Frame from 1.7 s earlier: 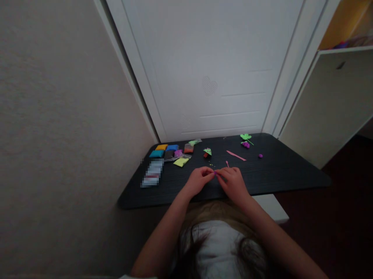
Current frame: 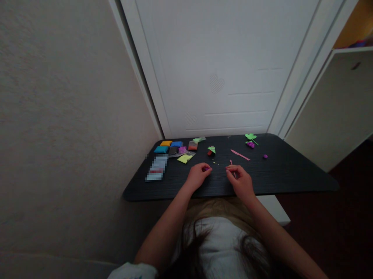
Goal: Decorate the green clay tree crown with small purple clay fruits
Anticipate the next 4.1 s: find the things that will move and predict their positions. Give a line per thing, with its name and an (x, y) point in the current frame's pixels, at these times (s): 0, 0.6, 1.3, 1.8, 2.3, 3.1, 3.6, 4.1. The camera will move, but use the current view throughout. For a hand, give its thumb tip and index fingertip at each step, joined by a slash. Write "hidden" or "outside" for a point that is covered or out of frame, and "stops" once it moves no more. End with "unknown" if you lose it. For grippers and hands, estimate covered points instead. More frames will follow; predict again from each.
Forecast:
right hand: (229, 170)/(228, 170) (225, 172)/(228, 176) (217, 170)/(213, 166) (217, 171)/(215, 169) (217, 172)/(215, 171) (221, 167)/(219, 169) (218, 169)/(217, 170) (220, 168)/(216, 166)

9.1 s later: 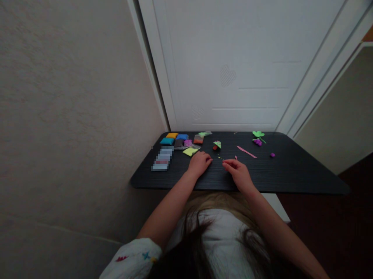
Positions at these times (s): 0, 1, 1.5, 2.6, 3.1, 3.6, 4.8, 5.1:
tiny purple clay piece: hidden hidden hidden (253, 157) (265, 165) (268, 165) (271, 167) (247, 161)
right hand: (225, 164)/(223, 163) (225, 163)/(223, 160) (226, 161)/(223, 161) (251, 157)/(246, 155) (267, 164)/(265, 167) (270, 164)/(266, 169) (279, 161)/(267, 171) (249, 157)/(244, 165)

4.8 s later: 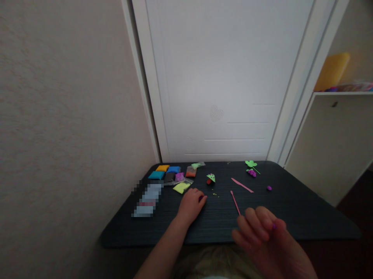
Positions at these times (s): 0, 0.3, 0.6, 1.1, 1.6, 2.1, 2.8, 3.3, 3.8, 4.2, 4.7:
tiny purple clay piece: (274, 228) (246, 209) hidden hidden hidden hidden (223, 211) (218, 207) (213, 204) (209, 201) (210, 202)
left hand: (206, 196)/(204, 199) (206, 197)/(204, 199) (205, 196)/(204, 199) (205, 197)/(204, 199) (208, 197)/(206, 199) (213, 199)/(213, 200) (222, 211)/(225, 213) (216, 207)/(217, 203) (213, 205)/(215, 202) stops
right hand: (282, 221)/(271, 233) (247, 204)/(243, 215) (229, 200)/(226, 207) (225, 205)/(223, 206) (228, 207)/(227, 212) (228, 210)/(229, 210) (225, 214)/(222, 210) (227, 212)/(224, 207) stops

